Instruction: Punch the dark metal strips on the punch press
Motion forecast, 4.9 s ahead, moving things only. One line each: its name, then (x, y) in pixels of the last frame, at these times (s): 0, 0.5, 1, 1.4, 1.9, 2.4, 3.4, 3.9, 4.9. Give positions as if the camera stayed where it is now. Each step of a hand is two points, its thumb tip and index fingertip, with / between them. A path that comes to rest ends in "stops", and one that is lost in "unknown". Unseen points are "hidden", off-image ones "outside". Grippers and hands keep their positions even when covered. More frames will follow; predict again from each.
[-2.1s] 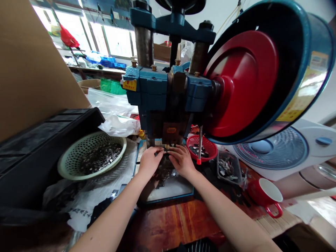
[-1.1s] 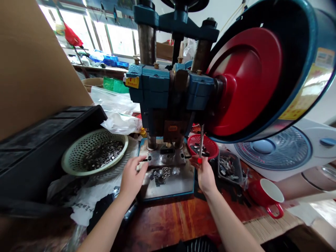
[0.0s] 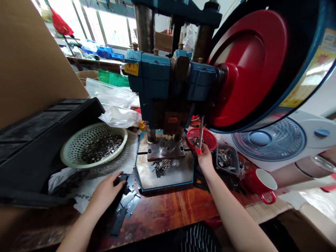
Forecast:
dark metal strip: (122, 178) (125, 177) (151, 166) (156, 164) (160, 167) (159, 162) (167, 141) stops
left hand: (124, 179)/(123, 173) (121, 175)/(121, 169) (145, 167)/(146, 162) (150, 167)/(151, 159) (157, 168)/(156, 159) (159, 164)/(159, 153) (164, 142)/(167, 138) (158, 187)/(162, 176) (155, 190)/(160, 186)
right hand: (194, 147)/(193, 144) (171, 168)/(170, 170) (170, 146)/(166, 145) (168, 159)/(163, 158) (161, 171)/(157, 163) (162, 167)/(161, 165) (170, 142)/(169, 139) (181, 178)/(177, 174) (181, 185)/(177, 183)

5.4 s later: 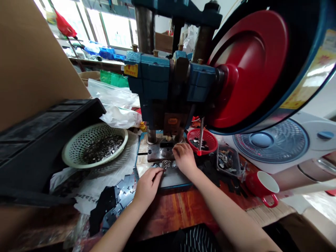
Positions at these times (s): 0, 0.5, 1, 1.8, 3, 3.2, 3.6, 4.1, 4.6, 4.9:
dark metal strip: (167, 145) (165, 144) (164, 144) (166, 144) (166, 144) (166, 144) (166, 144) (182, 139) hidden hidden
dark metal strip: hidden hidden hidden hidden hidden hidden hidden (117, 188) (127, 187) (126, 183)
left hand: (161, 173)/(164, 171) (157, 158)/(159, 155) (160, 143)/(161, 141) (164, 142)/(165, 142) (151, 154)/(151, 150) (154, 160)/(153, 156) (147, 160)/(147, 156) (123, 190)/(121, 179) (125, 186)/(123, 184) (122, 182)/(120, 183)
right hand: (174, 151)/(172, 152) (168, 146)/(166, 146) (167, 149)/(166, 145) (170, 149)/(167, 144) (203, 152)/(190, 153) (202, 151)/(191, 153) (189, 147)/(183, 148) (185, 141)/(185, 143) (167, 171)/(166, 172) (168, 165)/(166, 166)

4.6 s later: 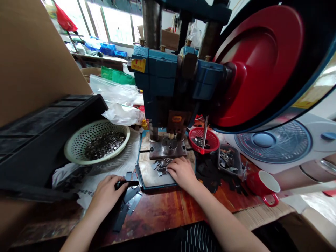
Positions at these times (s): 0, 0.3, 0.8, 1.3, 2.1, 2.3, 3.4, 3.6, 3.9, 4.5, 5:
dark metal strip: (129, 183) (127, 180) (142, 173) (157, 172) (162, 179) (162, 180) (169, 141) (169, 140) (170, 139) (169, 139) (170, 143)
left hand: (127, 182)/(124, 180) (124, 179)/(122, 179) (134, 172)/(135, 169) (148, 172)/(149, 166) (155, 174)/(154, 167) (155, 175)/(155, 167) (167, 143)/(167, 141) (166, 141)/(167, 138) (167, 142)/(171, 137) (165, 141)/(167, 136) (160, 185)/(163, 174)
right hand: (168, 169)/(167, 169) (170, 162)/(168, 164) (170, 141)/(169, 140) (162, 172)/(154, 163) (160, 182)/(155, 172) (160, 182)/(155, 174) (173, 142)/(171, 141) (172, 141)/(171, 139) (173, 141)/(171, 139) (176, 140)/(174, 139) (181, 185)/(178, 180)

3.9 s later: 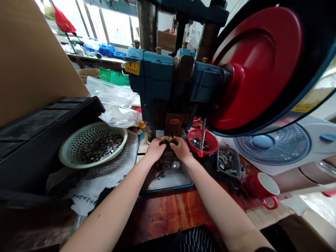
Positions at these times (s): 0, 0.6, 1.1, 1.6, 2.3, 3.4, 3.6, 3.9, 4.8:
left hand: (165, 145)/(169, 140) (163, 144)/(165, 139) (158, 190)/(161, 178) (162, 190)/(165, 183) (151, 166)/(152, 160) (164, 143)/(164, 142) (163, 143)/(164, 143) (163, 143)/(163, 140) (154, 193)/(157, 179)
right hand: (171, 144)/(169, 142) (174, 143)/(173, 142) (180, 189)/(177, 185) (178, 188)/(176, 188) (170, 144)/(169, 145) (171, 150)/(168, 145) (170, 151)/(168, 145) (167, 150)/(166, 145) (200, 162)/(191, 158)

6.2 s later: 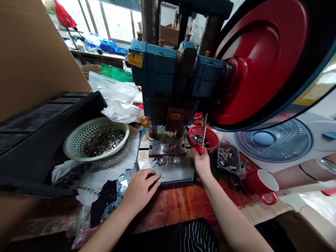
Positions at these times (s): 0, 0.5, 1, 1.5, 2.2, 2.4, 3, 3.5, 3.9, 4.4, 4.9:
dark metal strip: hidden hidden hidden hidden (127, 174) (126, 171) (122, 171) (124, 168) (153, 176) (162, 174) (164, 183)
left hand: (158, 182)/(161, 176) (158, 184)/(159, 170) (128, 184)/(127, 173) (115, 187)/(115, 180) (130, 175)/(126, 172) (129, 173)/(126, 170) (128, 173)/(123, 171) (120, 165)/(120, 164) (145, 176)/(143, 175) (157, 178)/(155, 176) (160, 187)/(159, 174)
right hand: (192, 148)/(191, 146) (169, 162)/(168, 163) (170, 139)/(169, 139) (172, 138)/(171, 139) (176, 170)/(173, 170) (177, 176)/(173, 176) (175, 181)/(172, 181) (168, 184)/(164, 184) (157, 181)/(152, 181) (161, 181)/(156, 180) (175, 182)/(167, 180)

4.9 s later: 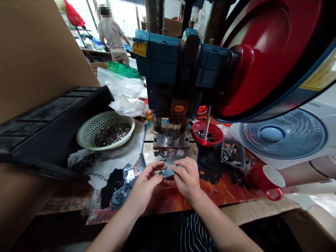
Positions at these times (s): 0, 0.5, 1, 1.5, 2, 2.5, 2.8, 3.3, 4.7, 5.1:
dark metal strip: (166, 172) (170, 152) (172, 131) (172, 133) (172, 133) (172, 133) (169, 134) (169, 131) (171, 133) (171, 133)
left hand: (162, 175)/(162, 164) (166, 153)/(168, 150) (168, 132)/(170, 130) (161, 143)/(163, 141) (157, 176)/(163, 171) (158, 155)/(161, 151) (161, 140)/(162, 138) (165, 131)/(165, 130) (157, 136)/(156, 133) (135, 163)/(135, 159)
right hand: (177, 172)/(170, 169) (175, 153)/(172, 150) (175, 132)/(174, 130) (180, 146)/(178, 146) (177, 168)/(175, 163) (178, 143)/(177, 144) (173, 132)/(173, 134) (171, 137)/(170, 134) (207, 142)/(195, 142) (207, 142)/(195, 143)

